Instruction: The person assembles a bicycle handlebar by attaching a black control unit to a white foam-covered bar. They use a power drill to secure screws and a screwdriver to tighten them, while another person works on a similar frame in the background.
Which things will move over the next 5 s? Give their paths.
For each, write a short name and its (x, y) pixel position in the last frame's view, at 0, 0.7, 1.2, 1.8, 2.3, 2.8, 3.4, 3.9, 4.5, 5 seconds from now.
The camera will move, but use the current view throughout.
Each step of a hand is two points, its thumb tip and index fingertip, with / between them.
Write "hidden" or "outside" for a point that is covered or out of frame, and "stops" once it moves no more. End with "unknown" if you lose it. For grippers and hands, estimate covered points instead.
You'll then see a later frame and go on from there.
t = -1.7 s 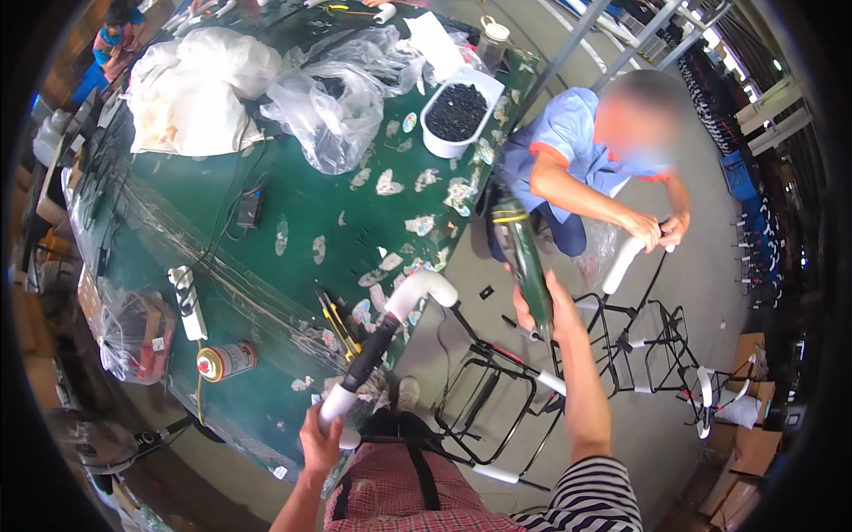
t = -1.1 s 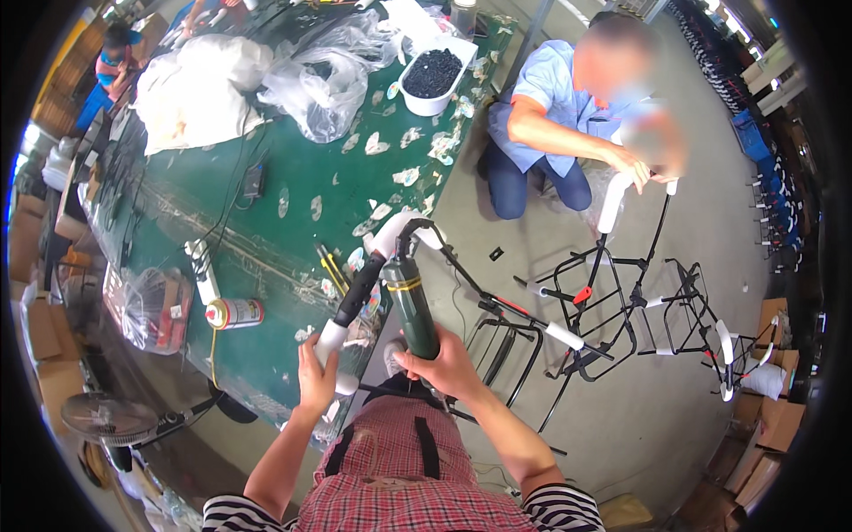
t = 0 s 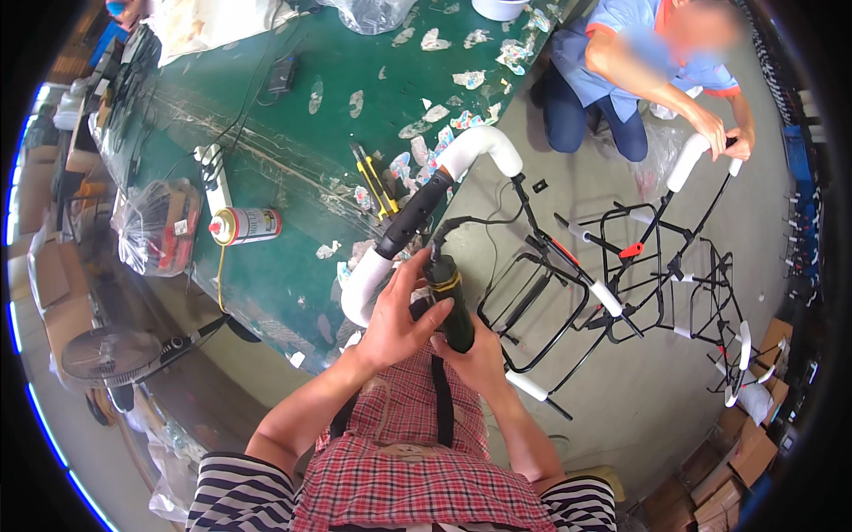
dark green electric screwdriver: (450, 305) (443, 315) (441, 310) (535, 278) (505, 255) (493, 259) (497, 266) (497, 266) (499, 270) (493, 267)
left hand: (448, 303)/(427, 250) (439, 311)/(427, 266) (440, 315)/(425, 267) (417, 245)/(409, 203) (416, 246)/(411, 210) stops
right hand: (436, 339)/(452, 320) (424, 348)/(444, 317) (424, 344)/(442, 315) (491, 285)/(547, 234) (481, 259)/(533, 235) (490, 257)/(524, 241) (498, 257)/(523, 249) (497, 256)/(521, 251) (504, 274)/(545, 249) (488, 268)/(527, 258)

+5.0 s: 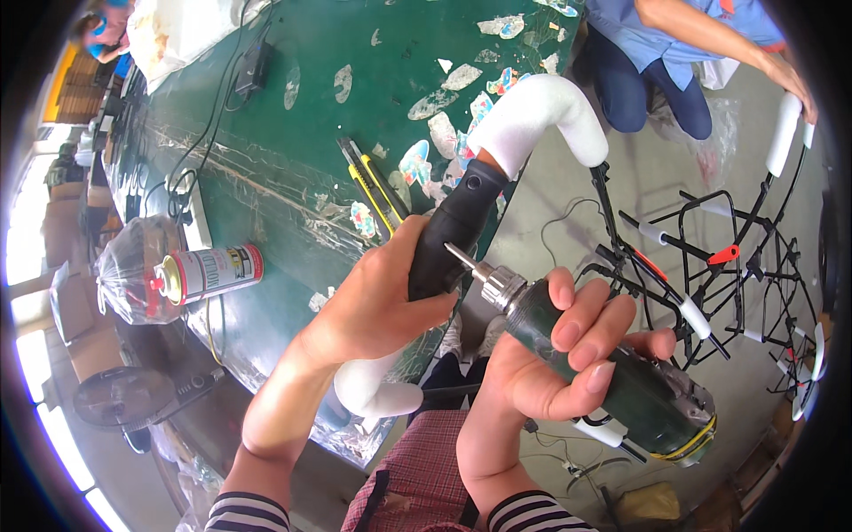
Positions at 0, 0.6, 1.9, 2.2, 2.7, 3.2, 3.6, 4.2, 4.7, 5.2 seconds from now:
dark green electric screwdriver: (603, 366) (604, 373) (563, 414) (596, 427) (636, 444) (652, 449) (636, 404) (644, 381) (650, 371) (631, 401)
handlebar frame with white foam and black grip: (449, 239) (449, 239) (445, 240) (443, 243) (439, 248) (437, 239) stops
left hand: (446, 298)/(441, 235) (454, 300)/(440, 239) (439, 314)/(430, 262) (445, 309)/(428, 249) (470, 286)/(453, 266) (467, 287)/(446, 242) (450, 304)/(441, 249) (443, 295)/(440, 248) (443, 288)/(441, 247) (440, 319)/(439, 250)
right hand: (595, 373)/(669, 339) (614, 386)/(684, 341) (546, 433)/(643, 380) (611, 458)/(672, 405) (641, 452)/(679, 409) (645, 447)/(689, 407) (635, 408)/(696, 351) (580, 356)/(673, 279) (545, 335)/(639, 274) (613, 402)/(688, 337)

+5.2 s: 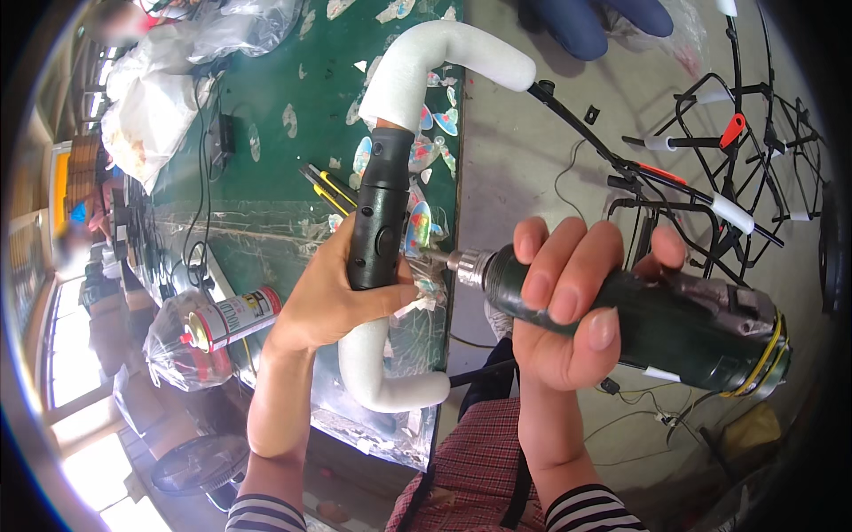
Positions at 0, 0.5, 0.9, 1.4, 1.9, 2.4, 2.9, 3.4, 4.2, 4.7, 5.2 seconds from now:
dark green electric screwdriver: (626, 315) (601, 341) (598, 369) (629, 344) (617, 343) (602, 341) (618, 351) (669, 407) (695, 420) (637, 381) (633, 375)
handlebar frame with white foam and black grip: (378, 217) (383, 217) (381, 219) (384, 221) (423, 217) (413, 213) (408, 212) (374, 223) (375, 220) (397, 220) (396, 220)
left hand: (417, 292)/(399, 228) (406, 288)/(397, 227) (406, 285)/(397, 230) (417, 285)/(399, 233) (412, 223)/(393, 204) (395, 220)/(379, 205) (410, 226)/(388, 220) (421, 237)/(419, 224) (445, 232)/(432, 231) (455, 237)/(436, 234) (464, 236)/(440, 240)
right hand: (592, 322)/(679, 205) (493, 370)/(596, 255) (450, 370)/(535, 306) (587, 384)/(691, 256) (607, 343)/(628, 300) (588, 341)/(605, 307) (593, 350)/(609, 314) (617, 421)/(644, 364) (606, 458)/(633, 379) (541, 425)/(558, 339) (538, 417)/(556, 334)

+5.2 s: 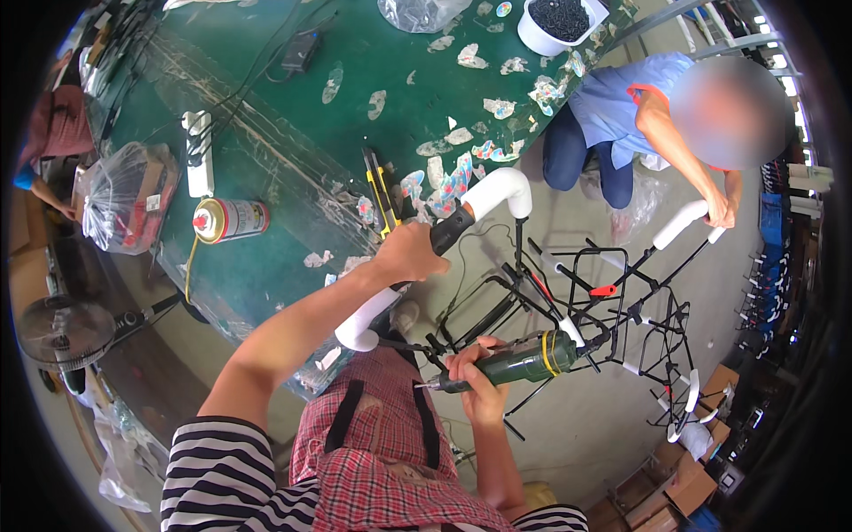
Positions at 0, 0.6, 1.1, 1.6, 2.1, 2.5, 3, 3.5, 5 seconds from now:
dark green electric screwdriver: (510, 364) (537, 368) (543, 328) (584, 362) (580, 343) (537, 310) (512, 313) stops
yellow and black utility knife: (381, 190) (381, 190) (381, 190) (447, 155) (525, 100) stops
left hand: (445, 268)/(426, 260) (426, 274)/(415, 247) (415, 240)/(405, 232) (448, 153)/(434, 140) (475, 169)/(464, 154) (437, 273)/(436, 226) (433, 277)/(428, 243) (435, 280)/(430, 236) (428, 274)/(428, 230)
right hand: (464, 370)/(483, 337) (498, 350)/(538, 323) (522, 310)/(566, 282) (561, 341)/(603, 319) (563, 329)/(606, 308) (529, 308)/(574, 283) (500, 313)/(539, 297) (514, 311)/(552, 297) (513, 312)/(549, 297)

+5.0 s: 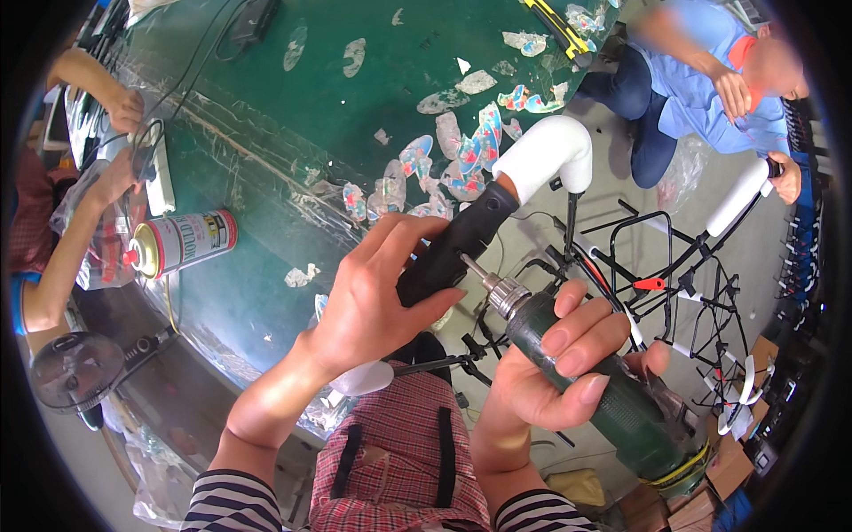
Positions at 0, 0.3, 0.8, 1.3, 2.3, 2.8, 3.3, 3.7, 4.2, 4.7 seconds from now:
dark green electric screwdriver: (599, 386) (588, 396) (604, 398) (547, 420) (563, 422) (599, 392) (602, 374) stops
handlebar frame with white foam and black grip: (450, 253) (448, 252) (454, 245) (451, 252) (448, 255) (441, 250) (429, 240) stops
left hand: (449, 293)/(443, 226) (449, 289)/(443, 225) (455, 264)/(468, 247) (384, 207)/(381, 183) (429, 311)/(430, 262) (415, 242)/(403, 181) (433, 298)/(439, 242) stops
right hand: (600, 392)/(658, 348) (571, 397)/(641, 357) (619, 417)/(682, 360) (514, 451)/(603, 396) (569, 453)/(641, 400) (592, 410)/(653, 372) (575, 400)/(633, 359) (549, 382)/(630, 353) (574, 397)/(625, 359) (574, 376)/(610, 357)

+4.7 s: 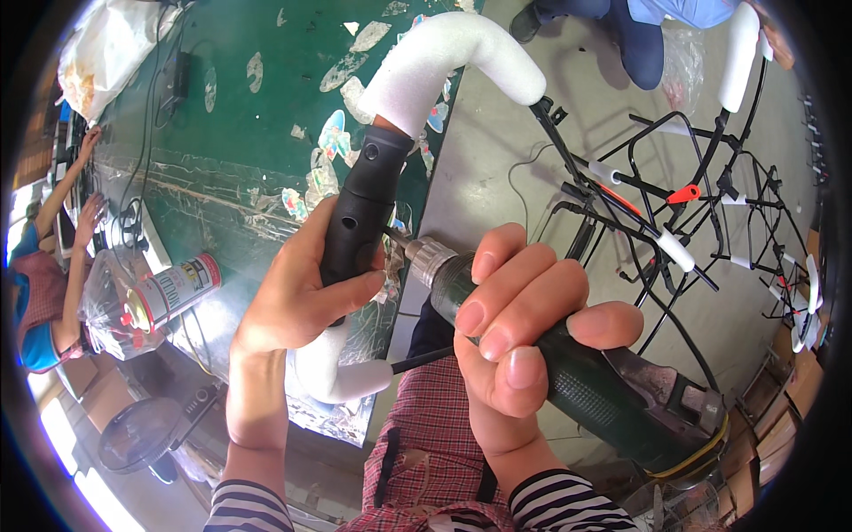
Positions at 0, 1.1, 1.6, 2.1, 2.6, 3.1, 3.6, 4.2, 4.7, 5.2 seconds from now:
dark green electric screwdriver: (572, 356) (544, 392) (499, 455) (500, 464) (609, 504) (542, 292) (477, 244) (389, 83) stops
handlebar frame with white foam and black grip: (358, 219) (355, 223) (361, 225) (364, 225) (363, 223) (355, 227) (355, 230) (368, 229) (378, 218) (376, 226)
left hand: (381, 281)/(372, 224) (305, 196)/(315, 177) (334, 247)/(365, 248) (334, 243)/(374, 238) (332, 281)/(326, 265) (327, 274)/(306, 233) (342, 322)/(309, 281) (361, 327)/(323, 272) (374, 274)/(360, 222) (339, 222)/(378, 222)
right hand: (509, 374)/(586, 329) (508, 440)/(592, 363) (421, 411)/(496, 388) (473, 442)/(585, 395) (602, 490)/(706, 388) (478, 308)/(493, 263) (473, 240)/(479, 230) (378, 101)/(423, 109) (431, 160)/(435, 136) (339, 235)/(384, 221)

